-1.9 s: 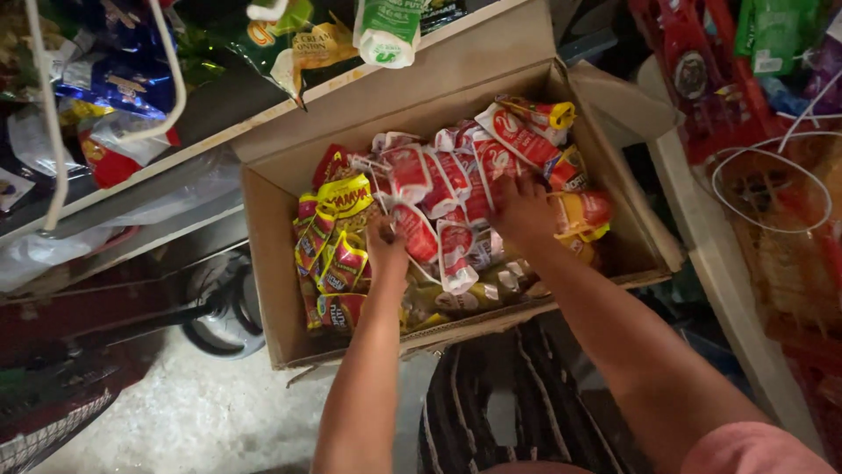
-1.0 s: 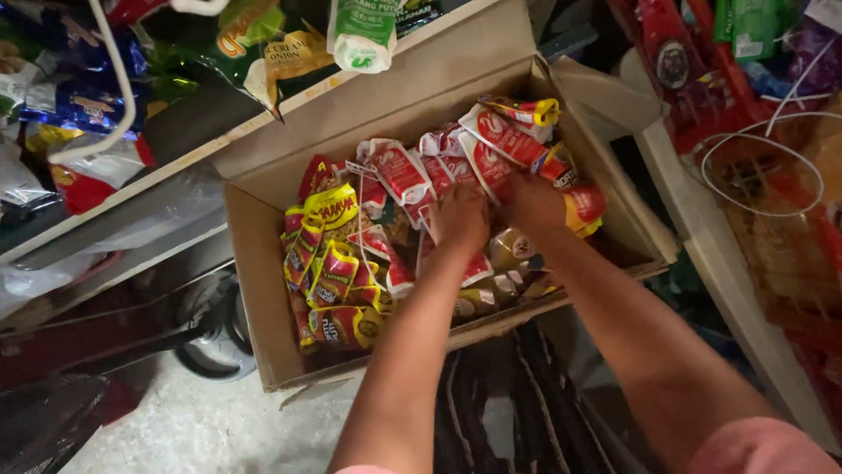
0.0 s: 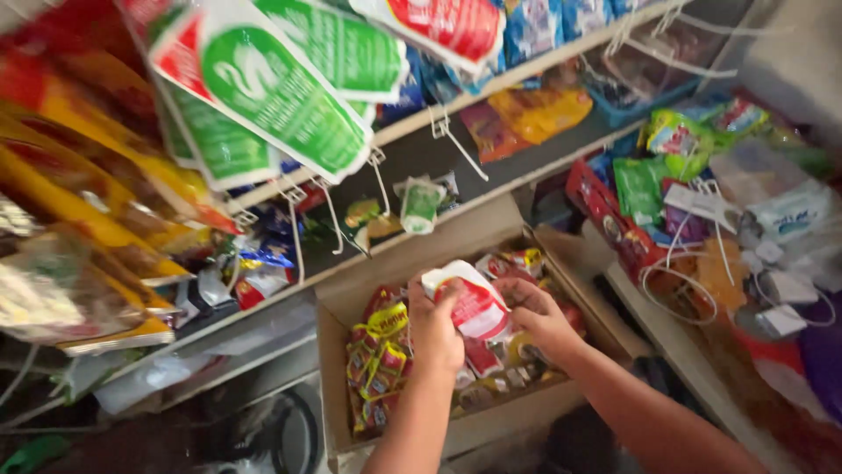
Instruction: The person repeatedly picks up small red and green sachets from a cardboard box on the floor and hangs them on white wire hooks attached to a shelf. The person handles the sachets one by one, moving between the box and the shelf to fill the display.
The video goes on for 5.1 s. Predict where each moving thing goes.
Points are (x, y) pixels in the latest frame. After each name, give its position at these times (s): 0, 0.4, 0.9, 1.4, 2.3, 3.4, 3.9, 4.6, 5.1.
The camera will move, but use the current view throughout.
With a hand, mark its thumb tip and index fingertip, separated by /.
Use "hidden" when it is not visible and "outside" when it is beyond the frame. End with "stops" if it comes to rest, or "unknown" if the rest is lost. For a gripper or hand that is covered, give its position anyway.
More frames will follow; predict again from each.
red soy sauce sachet: (470, 303) (497, 294) (551, 238) (480, 109) (449, 88) (431, 86) (446, 45) hidden hidden
left hand: (453, 282)/(438, 269) (462, 258)/(454, 253) (493, 116)/(507, 82) (435, 29)/(436, 28) outside outside (399, 14)/outside (453, 245)/(454, 228) (460, 339)/(459, 318)
right hand: (507, 314)/(493, 292) (514, 268)/(504, 259) (519, 196)/(473, 108) (471, 111)/(484, 90) outside outside unknown

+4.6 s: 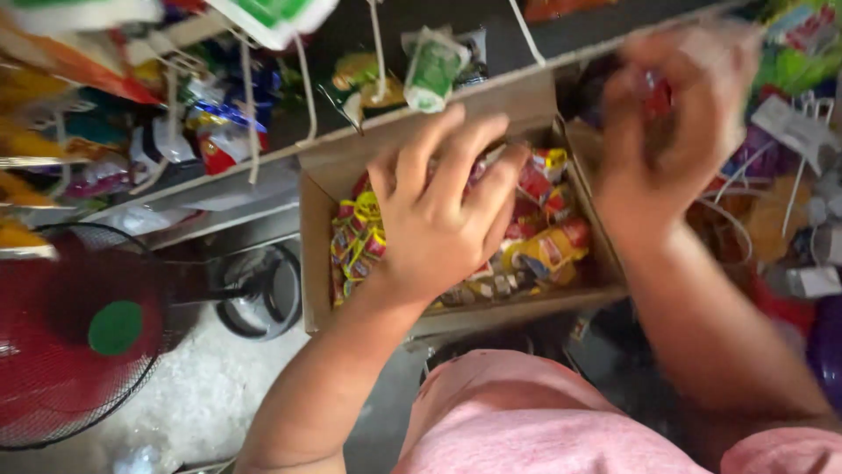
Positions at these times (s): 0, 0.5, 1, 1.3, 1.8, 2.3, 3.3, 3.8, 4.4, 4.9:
red soy sauce sachet: (511, 235) (511, 235) (484, 195) (493, 197) (468, 233) (525, 219) outside outside outside outside
red soy sauce sachet: (491, 293) (491, 293) (491, 293) (472, 248) (471, 256) stops
left hand: (504, 173)/(511, 149) (477, 246)/(478, 223) (474, 255)/(469, 228) (470, 255)/(461, 230) (461, 212)/(461, 201) (515, 215)/(513, 198) unknown
right hand: (623, 92)/(627, 73) (491, 250)/(489, 229) (477, 232)/(483, 217) (488, 214)/(495, 204) (492, 282)/(492, 269) (582, 177)/(569, 150) unknown

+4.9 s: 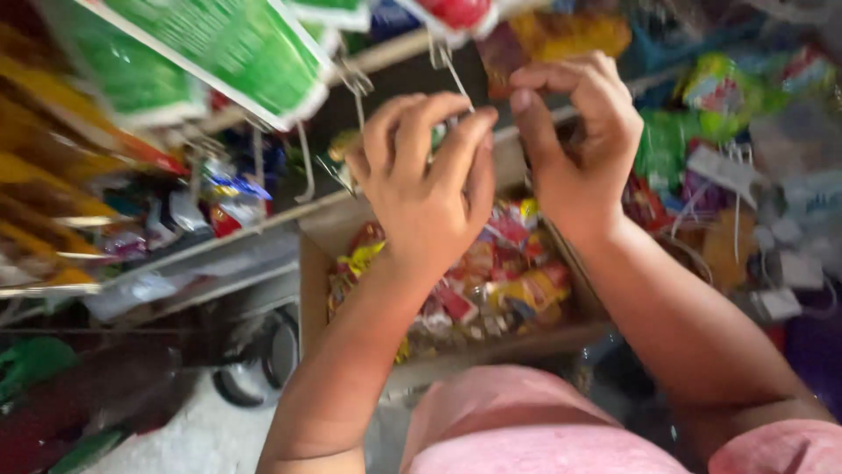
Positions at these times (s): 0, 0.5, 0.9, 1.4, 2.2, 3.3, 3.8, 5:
red soy sauce sachet: (507, 226) (507, 226) (507, 226) (488, 234) (495, 271) (546, 144) outside outside
left hand: (479, 140)/(489, 118) (510, 270)/(508, 262) (511, 256)/(502, 237) (490, 247)/(485, 243) (474, 291)/(462, 290) outside outside outside
right hand: (528, 98)/(528, 88) (537, 271)/(535, 263) (522, 291)/(518, 281) (521, 281)/(516, 274) (525, 232)/(515, 231) outside outside outside

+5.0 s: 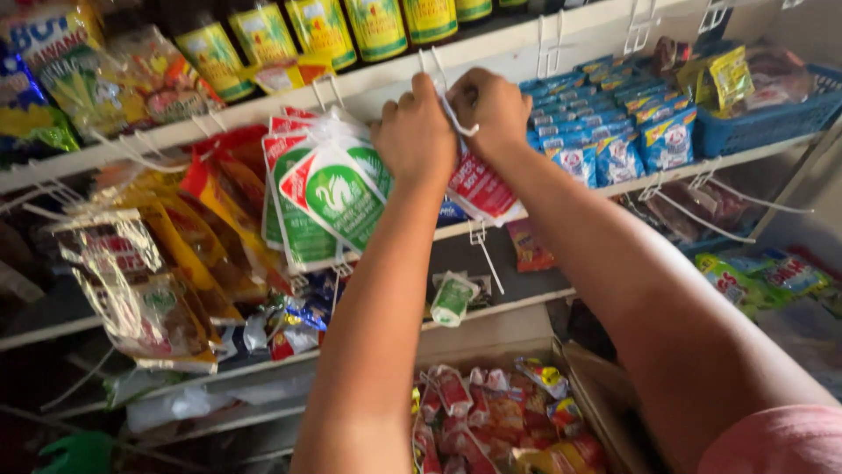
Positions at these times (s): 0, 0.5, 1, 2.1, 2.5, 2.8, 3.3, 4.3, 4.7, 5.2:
red soy sauce sachet: (467, 448) (467, 448) (467, 448) (475, 416) (443, 399) (468, 368) (495, 279) (488, 198) (469, 179) (462, 173)
left hand: (435, 102)/(425, 95) (435, 131)/(422, 101) (464, 300)/(463, 293) (449, 442)/(449, 428) (439, 373)/(442, 371) (462, 344)/(466, 338) (480, 232)/(476, 214) (455, 107)/(449, 116) (438, 110)/(427, 110) (433, 187)/(429, 180)
right hand: (455, 96)/(456, 95) (463, 121)/(470, 107) (496, 318)/(496, 312) (471, 436)/(485, 416) (455, 434)/(458, 395) (488, 360)/(489, 340) (507, 228)/(499, 226) (480, 118)/(475, 126) (460, 115)/(462, 116) (500, 166)/(500, 159)

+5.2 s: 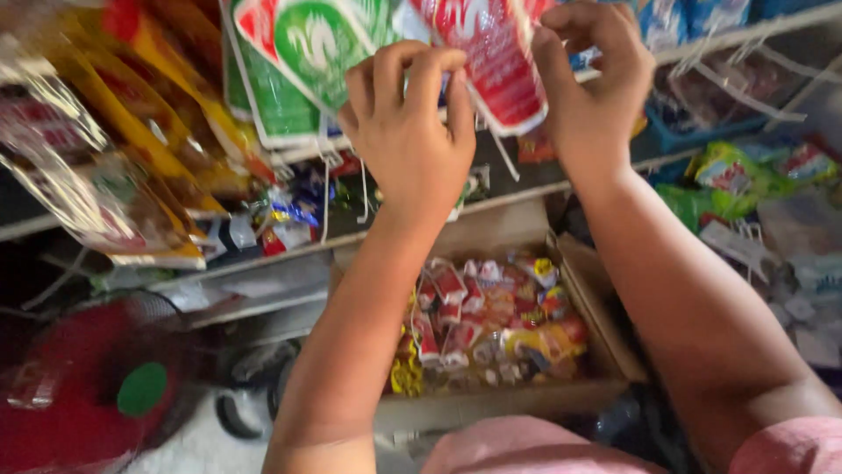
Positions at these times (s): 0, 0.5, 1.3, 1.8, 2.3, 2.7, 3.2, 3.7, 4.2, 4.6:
red soy sauce sachet: (458, 342) (463, 345) (472, 349) (472, 308) (547, 258) (717, 104) outside (741, 8) (645, 132) (537, 98)
left hand: (461, 71)/(459, 59) (464, 289)/(463, 283) (452, 331)/(460, 322) (465, 376)/(468, 363) (530, 224)/(525, 208) outside outside outside outside outside
right hand: (549, 43)/(551, 32) (483, 298)/(479, 287) (481, 329)/(473, 336) (466, 292)/(466, 290) (556, 216)/(551, 217) outside outside outside (612, 56)/(609, 34) outside/(524, 1)

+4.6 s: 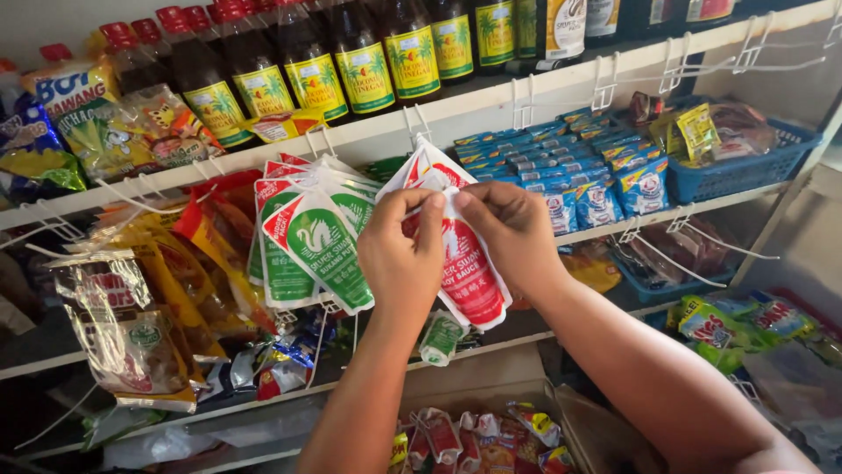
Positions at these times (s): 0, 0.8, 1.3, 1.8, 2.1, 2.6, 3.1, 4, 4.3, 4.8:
red soy sauce sachet: (463, 267) (451, 239) (449, 213) (456, 215) (456, 238) hidden hidden (422, 238) stops
red soy sauce sachet: (409, 466) (409, 466) (409, 466) (409, 466) (409, 466) (411, 457) (411, 453) (443, 403) (447, 407) (450, 367)
left hand: (438, 196)/(430, 200) (427, 173)/(420, 179) (422, 147)/(413, 153) (429, 161)/(420, 149) (441, 199)/(433, 183) (456, 361)/(457, 352) outside/(425, 465) (447, 448)/(434, 418) (459, 442)/(448, 403) (444, 270)/(432, 243)
right hand: (462, 199)/(454, 206) (446, 221)/(456, 182) (451, 197)/(436, 157) (450, 190)/(447, 160) (466, 218)/(468, 186) (484, 381)/(474, 365) outside (459, 392)/(450, 387) (477, 378)/(464, 369) (479, 263)/(478, 260)

